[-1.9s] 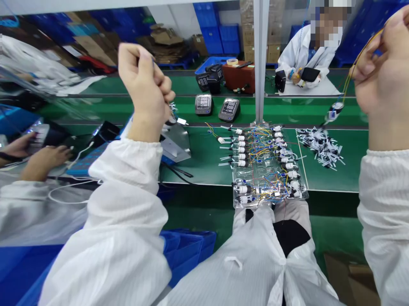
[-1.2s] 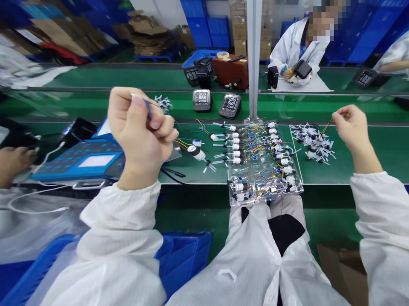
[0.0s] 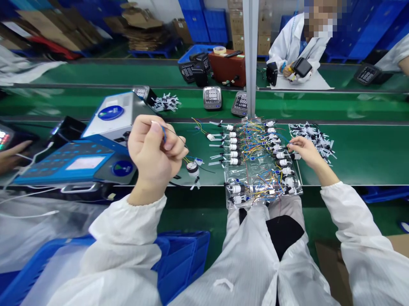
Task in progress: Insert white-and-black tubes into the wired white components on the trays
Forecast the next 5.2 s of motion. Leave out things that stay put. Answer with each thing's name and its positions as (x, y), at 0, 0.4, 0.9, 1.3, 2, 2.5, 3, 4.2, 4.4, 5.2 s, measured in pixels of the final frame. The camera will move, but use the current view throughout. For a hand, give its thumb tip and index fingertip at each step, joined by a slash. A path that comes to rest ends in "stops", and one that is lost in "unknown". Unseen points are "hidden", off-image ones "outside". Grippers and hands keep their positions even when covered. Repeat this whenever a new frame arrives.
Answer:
wired white cylindrical component: (193, 169) (201, 168) (232, 178) (235, 171) (240, 172) (225, 172) (235, 171) (230, 178) (228, 176) (227, 173)
left hand: (158, 120)/(161, 129) (167, 116)/(171, 125) (187, 121)/(193, 117) (240, 181)/(237, 169) (238, 172)/(236, 158) (218, 171)/(218, 170) (234, 182)/(229, 178) (220, 178)/(221, 176) (216, 176)/(216, 175) (228, 171)/(230, 173)
right hand: (289, 146)/(290, 143) (286, 151)/(285, 151) (223, 185)/(223, 170) (233, 186)/(232, 169) (254, 160)/(253, 159) (341, 136)/(351, 134) (334, 132)/(342, 127) (312, 154)/(317, 148) (289, 151)/(292, 144) (228, 167)/(228, 165)

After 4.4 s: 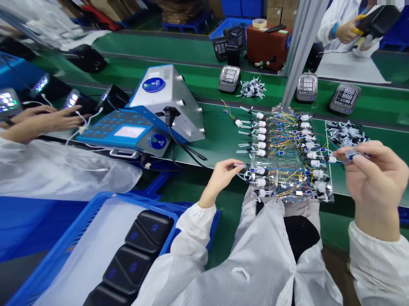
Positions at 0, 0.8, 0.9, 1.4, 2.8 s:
left hand: (244, 167)/(243, 165) (259, 164)/(258, 166) (260, 164)/(259, 166) (260, 165)/(260, 165) (261, 167)/(263, 166)
right hand: (350, 158)/(357, 151) (262, 161)/(261, 159) (262, 162)/(261, 159) (263, 162)/(262, 162) (264, 166)/(266, 168)

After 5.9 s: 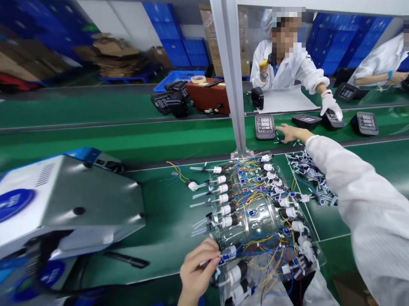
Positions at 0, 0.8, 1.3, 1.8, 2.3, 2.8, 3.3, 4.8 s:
wired white cylindrical component: (305, 198) (305, 198) (305, 198) (309, 200) (343, 199) (367, 212) (351, 217) (345, 224)
small white-and-black tube: (279, 139) (303, 137) (343, 166) hidden hidden hidden hidden hidden
left hand: (219, 256)/(221, 256) (218, 256)/(220, 256) (219, 256)/(219, 257) (223, 254)/(222, 255) (233, 268)/(235, 262) (234, 288)/(235, 249) (278, 217)/(280, 208) (275, 185)/(287, 172)

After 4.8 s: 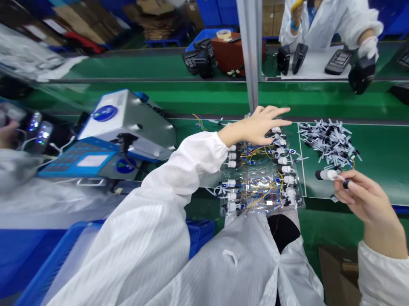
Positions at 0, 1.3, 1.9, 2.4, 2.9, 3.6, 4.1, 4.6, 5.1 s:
wired white cylindrical component: (327, 175) (194, 152) (210, 174) (210, 173) (211, 171) (221, 175) stops
left hand: (275, 139)/(289, 129) (159, 146)/(167, 141) (202, 167)/(204, 167) (189, 165)/(195, 164) (190, 165)/(191, 164) (219, 173)/(221, 172) stops

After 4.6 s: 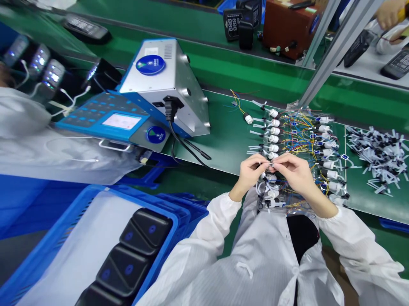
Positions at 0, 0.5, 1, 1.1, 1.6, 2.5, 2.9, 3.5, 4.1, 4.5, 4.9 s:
wired white cylindrical component: (273, 156) (273, 156) (273, 156) (273, 156) (273, 156) (273, 156) (273, 156) (272, 144) (259, 141) (280, 152) (279, 153)
left hand: (269, 164)/(269, 165) (268, 164)/(269, 165) (268, 165)/(268, 165) (268, 165)/(269, 165) (268, 166)/(269, 164) (268, 167)/(270, 167) (248, 160)/(253, 159) (263, 144)/(264, 139) (256, 127)/(257, 130) (302, 151)/(294, 151) (298, 147)/(291, 151)
right hand: (274, 166)/(274, 166) (275, 166)/(274, 165) (274, 166)/(273, 166) (273, 166)/(272, 166) (272, 166)/(270, 168) (273, 168)/(273, 169) (278, 168)/(276, 168) (315, 163)/(310, 163) (299, 157)/(296, 153) (302, 153)/(299, 151) (303, 157)/(299, 155)

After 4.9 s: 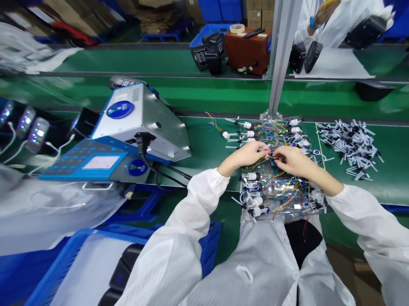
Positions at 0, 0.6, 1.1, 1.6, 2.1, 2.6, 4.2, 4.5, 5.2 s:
wired white cylindrical component: (258, 160) hidden hidden hidden hidden (258, 157) (252, 167) (252, 167) (247, 167)
left hand: (270, 152)/(265, 157) (272, 153)/(267, 160) (270, 155)/(268, 160) (270, 160)/(267, 161) (265, 147)/(257, 156) (269, 157)/(260, 161) (234, 164)/(240, 161) (237, 168)/(238, 167) (244, 166)/(245, 166)
right hand: (277, 160)/(273, 159) (276, 156)/(273, 158) (277, 157)/(277, 165) (275, 158)/(272, 157) (282, 156)/(280, 158) (285, 146)/(284, 148) (363, 132)/(368, 136) unknown

